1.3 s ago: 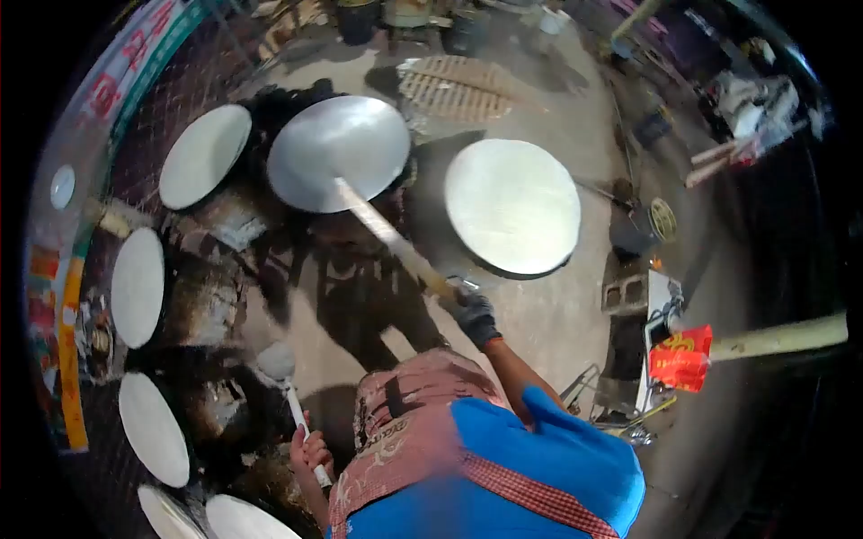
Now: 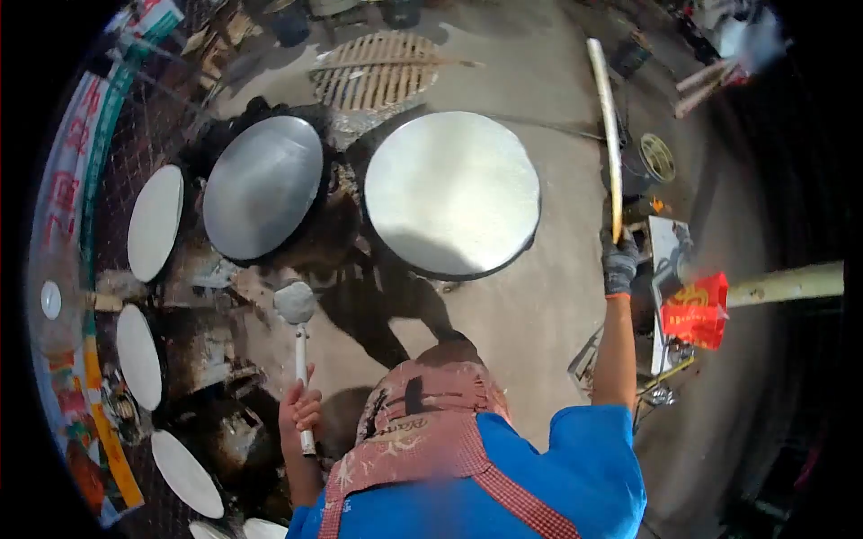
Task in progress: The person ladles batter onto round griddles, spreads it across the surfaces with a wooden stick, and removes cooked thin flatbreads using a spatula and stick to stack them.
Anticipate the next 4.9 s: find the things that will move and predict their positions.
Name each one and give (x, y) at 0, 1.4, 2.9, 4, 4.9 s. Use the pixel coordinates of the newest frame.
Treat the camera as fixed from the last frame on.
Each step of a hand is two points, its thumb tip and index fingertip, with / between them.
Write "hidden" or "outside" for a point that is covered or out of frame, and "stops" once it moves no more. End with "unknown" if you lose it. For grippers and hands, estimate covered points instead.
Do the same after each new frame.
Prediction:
metal ladle with white handle: (299, 337) (307, 350) (255, 441) outside outside
long flat wooden stick: (610, 141) (409, 102) (193, 196) outside outside
thin round flatbread: (452, 193) (452, 193) (223, 374) (188, 491) outside
left hand: (296, 384)/(314, 369) (324, 393)/(329, 370) (277, 470)/(278, 454) outside outside
right hand: (606, 233)/(614, 227) (479, 122)/(480, 115) (294, 205)/(248, 171) (154, 519)/(149, 525) outside

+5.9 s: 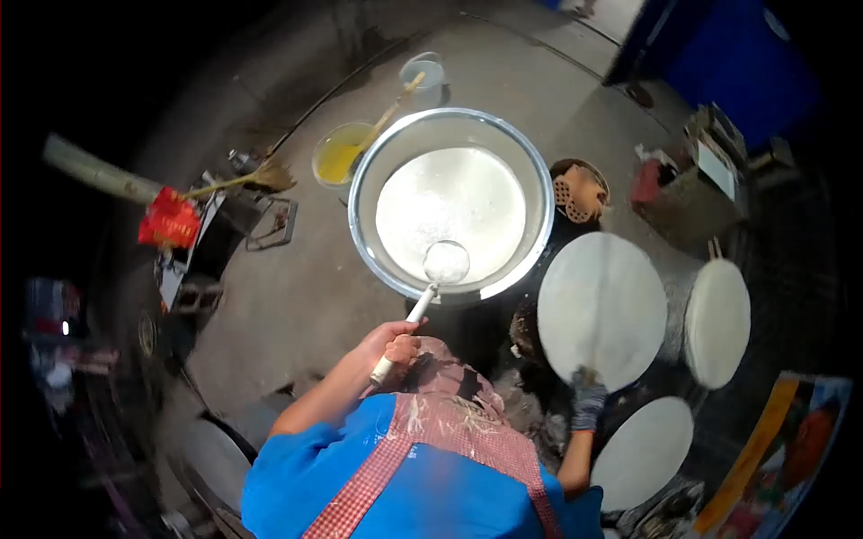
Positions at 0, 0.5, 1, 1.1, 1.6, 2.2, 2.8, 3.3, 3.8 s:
metal ladle with white handle: (430, 292) (404, 267) (407, 284) (413, 289) (458, 354) outside outside outside outside
long flat wooden stick: (596, 313) (459, 301) (455, 337) (455, 338) (494, 499) outside outside outside outside
left hand: (413, 325)/(428, 322) (382, 265)/(378, 275) (385, 277)/(381, 284) (389, 282)/(383, 286) (404, 342)/(418, 347) (443, 526)/(442, 532) outside outside outside
right hand: (576, 380)/(589, 374) (440, 338)/(450, 342) (417, 381)/(436, 383) (421, 377)/(438, 381) (419, 507)/(424, 507) outside outside outside outside

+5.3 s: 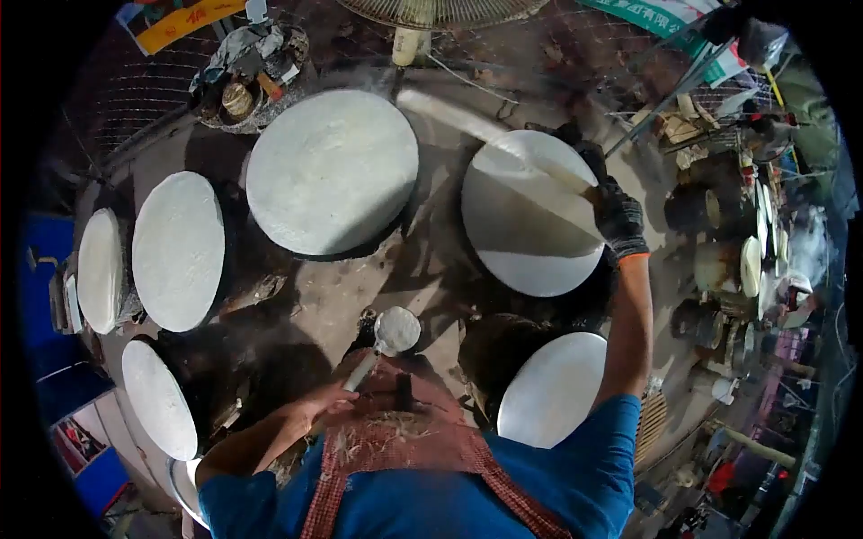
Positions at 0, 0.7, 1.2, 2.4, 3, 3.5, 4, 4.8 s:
metal ladle with white handle: (376, 354) (366, 350) (343, 345) (352, 343) (329, 353) (239, 428) (218, 501) (206, 498)
long flat wooden stick: (502, 140) (502, 172) (406, 200) (440, 121) (562, 32) outside (102, 86) hidden
thin round flatbread: (535, 202) (531, 211) (531, 211) (548, 205) (605, 181) (451, 172) (127, 271) (68, 280)
left hand: (357, 396)/(354, 383) (344, 393)/(350, 384) (320, 390)/(326, 382) (334, 386)/(341, 373) (327, 406)/(334, 396) (255, 469)/(258, 451) (242, 525)/(237, 516) (215, 515)/(208, 504)
right hand: (600, 200)/(598, 188) (544, 260)/(555, 256) (468, 252)/(486, 230) (529, 181)/(531, 182) (617, 155)/(624, 153) (463, 141)/(474, 143) (69, 187)/(77, 182) (60, 238)/(63, 235)

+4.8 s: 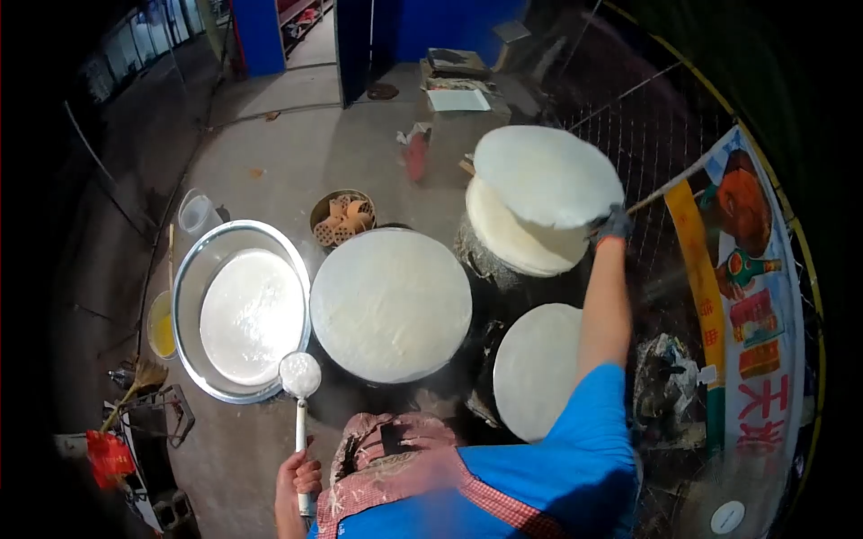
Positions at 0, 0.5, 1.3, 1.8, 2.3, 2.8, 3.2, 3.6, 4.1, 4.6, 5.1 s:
metal ladle with white handle: (301, 411) (309, 397) (224, 380) (232, 378) (238, 389) stops
long flat wooden stick: (667, 189) (613, 213) (268, 347) (249, 374) (269, 405) stops
thin round flatbread: (547, 177) (534, 214) stops
left hand: (300, 453)/(309, 438) (308, 447)/(317, 431) (230, 400)/(233, 395) (236, 402)/(239, 407) (306, 428)/(312, 425) outside outside outside outside outside outside
right hand: (611, 202)/(609, 202) (575, 259)/(571, 261) (297, 400)/(311, 389) (277, 428)/(295, 419) outside outside outside outside outside outside outside

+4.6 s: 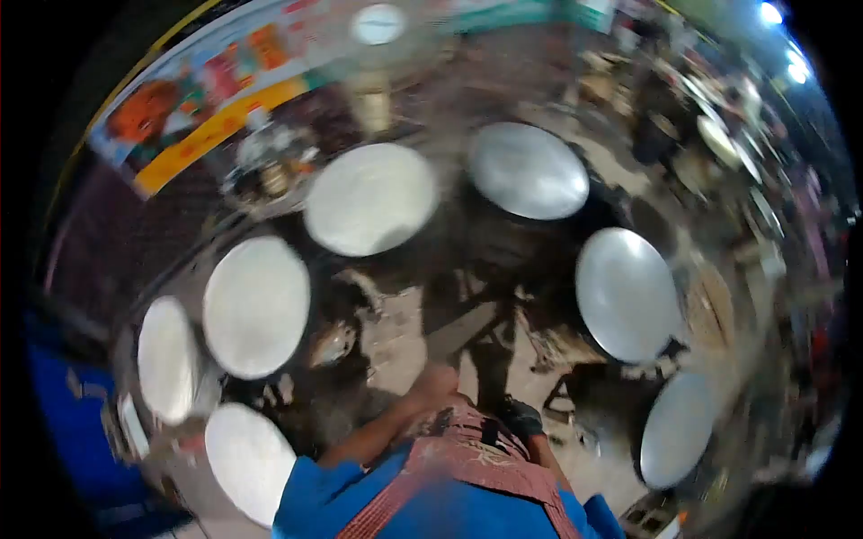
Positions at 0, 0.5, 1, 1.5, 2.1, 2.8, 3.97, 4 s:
left hand: (454, 387)/(452, 384) (500, 406)/(499, 404) (597, 475)/(605, 468) (590, 495)/(615, 496) (608, 494)/(624, 503) (593, 472)/(613, 457) (445, 454)/(433, 440) (447, 456)/(434, 443)
right hand: (501, 411)/(504, 404) (535, 432)/(540, 428) (578, 479)/(583, 469) (582, 481)/(586, 475) (577, 483)/(580, 478) (581, 470)/(582, 463) (460, 399)/(458, 388) (458, 399)/(457, 388)

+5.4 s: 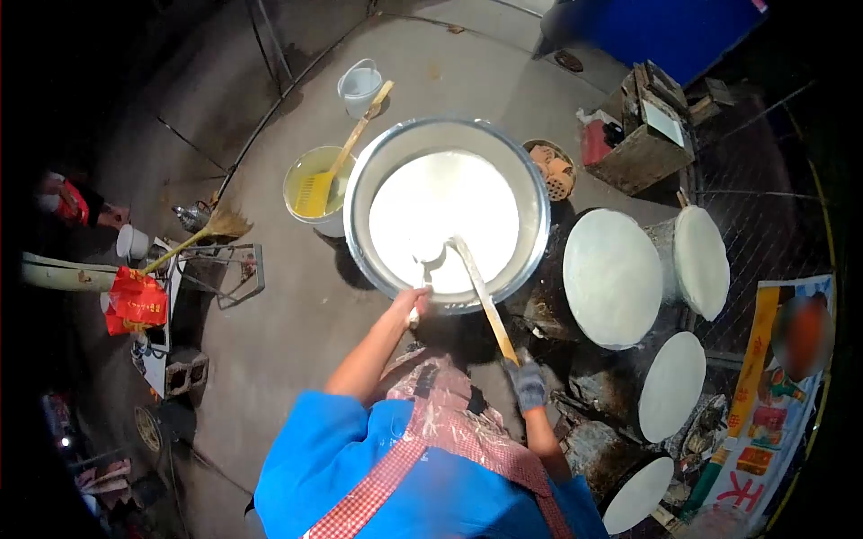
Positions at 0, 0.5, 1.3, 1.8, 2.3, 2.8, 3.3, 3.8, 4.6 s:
metal ladle with white handle: (423, 276) (405, 152) (621, 370) (693, 374) (686, 362) (682, 367) (672, 373) (667, 388) (628, 405)
long flat wooden stick: (484, 296) (563, 258) (659, 404) (673, 408) (696, 399) (686, 399) (691, 392) (693, 401) (675, 394)
left hand: (425, 288)/(420, 294) (380, 262)/(381, 223) (591, 380)/(589, 387) (679, 387)/(675, 387) (670, 380)/(667, 377) (665, 387)/(661, 383) (645, 393)/(645, 392) (632, 415)/(635, 405) (600, 422)/(600, 419)
right hand: (509, 359)/(516, 359) (529, 353)/(533, 350) (596, 449)/(599, 441) (627, 437)/(628, 433) (657, 425)/(662, 420) (651, 423)/(651, 422) (637, 441)/(641, 431) (659, 428)/(665, 423) (639, 429)/(649, 421)

